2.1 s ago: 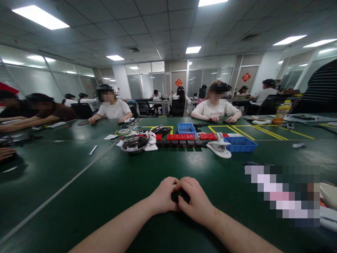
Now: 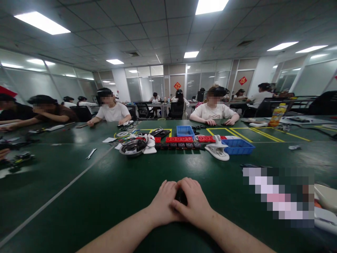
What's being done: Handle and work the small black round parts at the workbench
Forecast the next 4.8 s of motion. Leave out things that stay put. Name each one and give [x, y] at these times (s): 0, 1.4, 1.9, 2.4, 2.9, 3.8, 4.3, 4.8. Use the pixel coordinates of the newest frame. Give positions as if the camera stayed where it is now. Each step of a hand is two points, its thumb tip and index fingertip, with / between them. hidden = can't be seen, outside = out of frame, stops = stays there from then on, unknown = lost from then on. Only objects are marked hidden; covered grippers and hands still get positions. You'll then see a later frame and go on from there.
left hand: [189, 219]/[185, 188] [186, 215]/[185, 187] [182, 211]/[182, 195] [181, 212]/[184, 197] [189, 215]/[184, 193] [184, 216]/[187, 192] [190, 219]/[183, 190] [182, 211]/[182, 196]
right hand: [173, 200]/[177, 193] [176, 196]/[178, 188] [179, 197]/[178, 195] [182, 208]/[176, 213] [175, 195]/[179, 193] [179, 203]/[173, 201] [175, 196]/[179, 190] [178, 198]/[178, 196]

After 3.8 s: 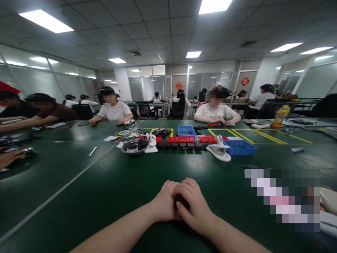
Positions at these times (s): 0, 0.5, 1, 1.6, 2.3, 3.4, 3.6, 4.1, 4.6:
small black round part: [182, 202] [183, 194] [181, 197] [181, 198] [181, 195] [182, 198] [182, 196] [182, 195] [175, 200]
left hand: [185, 216]/[188, 192] [191, 219]/[185, 190] [183, 211]/[183, 196] [185, 217]/[186, 189] [185, 210]/[183, 194] [189, 225]/[189, 189] [190, 218]/[186, 195] [183, 209]/[180, 197] [181, 212]/[181, 199]
right hand: [180, 203]/[174, 200] [176, 195]/[181, 190] [179, 198]/[179, 195] [176, 199]/[176, 190] [177, 195]/[178, 192] [175, 200]/[177, 194] [175, 194]/[181, 189] [179, 194]/[179, 191] [184, 206]/[176, 211]

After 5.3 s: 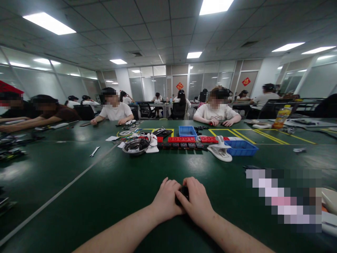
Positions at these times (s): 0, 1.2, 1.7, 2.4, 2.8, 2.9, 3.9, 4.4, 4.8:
small black round part: [183, 193] [184, 194] [182, 197] [182, 200] [183, 193] [183, 194] [182, 199] [183, 194] [179, 199]
left hand: [186, 208]/[183, 194] [189, 211]/[185, 193] [184, 211]/[185, 194] [186, 215]/[188, 192] [188, 209]/[183, 194] [187, 208]/[182, 195] [186, 216]/[188, 188] [187, 210]/[184, 193] [182, 211]/[184, 197]
right hand: [179, 192]/[182, 189] [176, 193]/[181, 189] [181, 197]/[179, 194] [180, 203]/[174, 194] [178, 192]/[181, 188] [179, 191]/[182, 187] [180, 201]/[177, 193] [178, 193]/[183, 192] [181, 201]/[178, 199]

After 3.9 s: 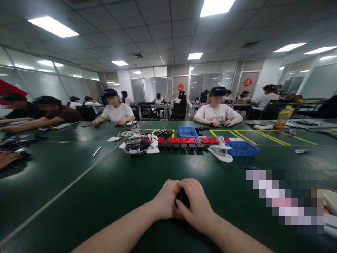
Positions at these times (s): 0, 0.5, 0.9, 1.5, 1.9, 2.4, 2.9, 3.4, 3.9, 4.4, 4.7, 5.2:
left hand: [186, 216]/[188, 189] [187, 210]/[185, 194] [183, 212]/[184, 198] [189, 221]/[185, 189] [189, 215]/[186, 193] [183, 213]/[185, 200] [188, 223]/[188, 186] [188, 212]/[184, 196] [182, 213]/[182, 200] [185, 216]/[187, 189] [191, 218]/[187, 187] [186, 212]/[185, 194]
right hand: [180, 201]/[177, 193] [178, 193]/[183, 192] [181, 201]/[178, 199] [178, 198]/[179, 191] [177, 194]/[183, 193] [186, 210]/[181, 215] [179, 198]/[178, 191] [178, 192]/[183, 188] [183, 203]/[178, 203] [180, 202]/[175, 193] [176, 198]/[179, 187] [179, 192]/[183, 192]

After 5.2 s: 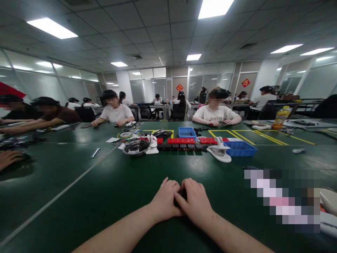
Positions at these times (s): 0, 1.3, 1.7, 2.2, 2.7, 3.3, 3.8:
left hand: [185, 212]/[183, 194] [189, 217]/[186, 190] [185, 208]/[182, 195] [182, 213]/[180, 201] [183, 213]/[184, 196] [187, 209]/[183, 195] [182, 211]/[181, 200]
right hand: [178, 192]/[182, 192] [180, 192]/[180, 192] [180, 192]/[182, 193] [180, 200]/[178, 195] [182, 202]/[177, 198] [177, 192]/[182, 192] [185, 204]/[180, 207]

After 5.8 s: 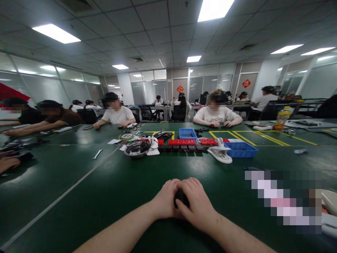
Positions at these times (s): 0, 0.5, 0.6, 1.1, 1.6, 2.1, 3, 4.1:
small black round part: [181, 199] [183, 197] [182, 198] [177, 203] [182, 203] [184, 199] [182, 206] [180, 203]
left hand: [185, 216]/[187, 188] [188, 215]/[187, 194] [188, 216]/[187, 195] [182, 217]/[184, 200] [187, 219]/[190, 194] [191, 222]/[188, 190] [186, 221]/[189, 197] [184, 218]/[184, 201]
right hand: [180, 201]/[176, 194] [177, 197]/[182, 196] [179, 197]/[182, 197] [185, 213]/[178, 214] [182, 205]/[176, 196] [178, 197]/[181, 194] [183, 209]/[176, 205] [182, 205]/[177, 203]

